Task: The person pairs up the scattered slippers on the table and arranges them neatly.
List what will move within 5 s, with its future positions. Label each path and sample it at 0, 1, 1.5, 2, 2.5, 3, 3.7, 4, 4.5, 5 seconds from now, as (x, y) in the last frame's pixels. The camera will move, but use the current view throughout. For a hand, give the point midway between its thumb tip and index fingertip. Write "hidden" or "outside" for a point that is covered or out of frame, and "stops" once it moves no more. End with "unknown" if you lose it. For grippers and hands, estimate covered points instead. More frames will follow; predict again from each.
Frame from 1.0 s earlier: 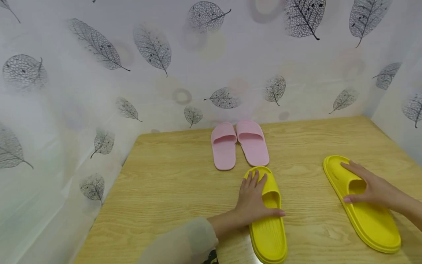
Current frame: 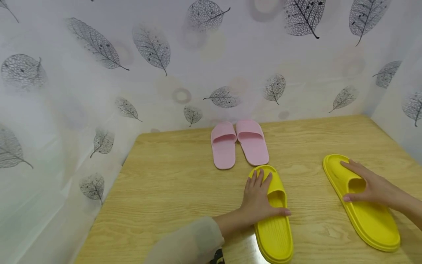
yellow slipper: (272, 213) hidden hidden hidden (285, 212) hidden hidden hidden hidden hidden

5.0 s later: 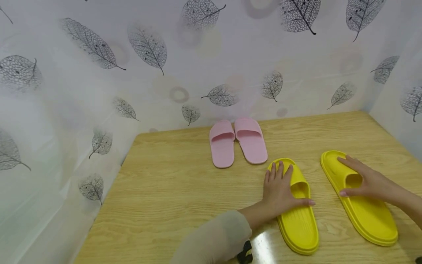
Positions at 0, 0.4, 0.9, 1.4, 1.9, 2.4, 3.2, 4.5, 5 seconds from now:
yellow slipper: (358, 197) (357, 197) (356, 196) (354, 195) (353, 194) (352, 194) (350, 192) (345, 189) (343, 188)
right hand: (340, 175) (339, 175) (339, 174) (337, 173) (336, 172) (335, 172) (333, 172) (328, 168) (325, 167)

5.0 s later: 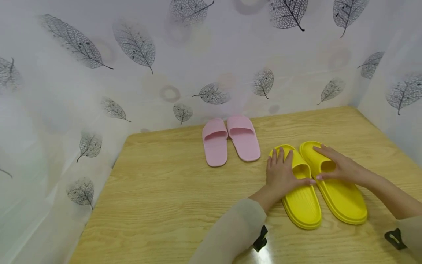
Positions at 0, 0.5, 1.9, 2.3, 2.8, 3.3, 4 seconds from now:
right hand: (316, 162) (313, 160) (316, 165) (318, 178) (328, 202) (332, 215) (337, 217)

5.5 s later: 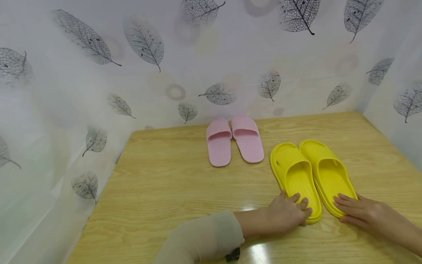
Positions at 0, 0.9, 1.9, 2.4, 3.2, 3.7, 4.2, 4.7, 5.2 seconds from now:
yellow slipper: (296, 182) (295, 177) (293, 171) (292, 168) (291, 167) (289, 163) (287, 159) (286, 155) (285, 151)
yellow slipper: (329, 178) (327, 173) (323, 167) (322, 164) (321, 163) (320, 160) (318, 157) (317, 154) (315, 151)
left hand: (310, 220) (308, 213) (305, 205) (304, 201) (304, 200) (301, 195) (299, 189) (297, 185) (296, 180)
right hand: (338, 214) (336, 207) (331, 199) (330, 196) (327, 194) (326, 191) (325, 186) (324, 182) (322, 177)

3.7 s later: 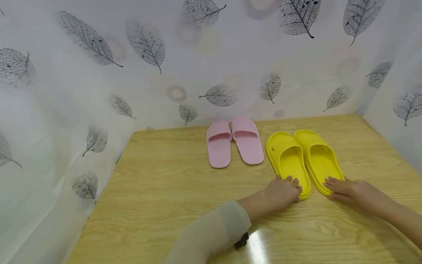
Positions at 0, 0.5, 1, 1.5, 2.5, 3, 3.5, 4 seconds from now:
yellow slipper: (289, 164) (287, 160) (286, 157) (285, 153) (282, 146) (281, 144) stops
yellow slipper: (320, 162) (318, 159) (316, 156) (315, 153) (310, 146) (309, 143) (308, 140) (308, 139)
left hand: (301, 197) (299, 191) (297, 187) (296, 182) (291, 173) (291, 168) stops
right hand: (326, 193) (325, 188) (323, 184) (321, 179) (315, 171) (314, 168) (311, 162) (311, 162)

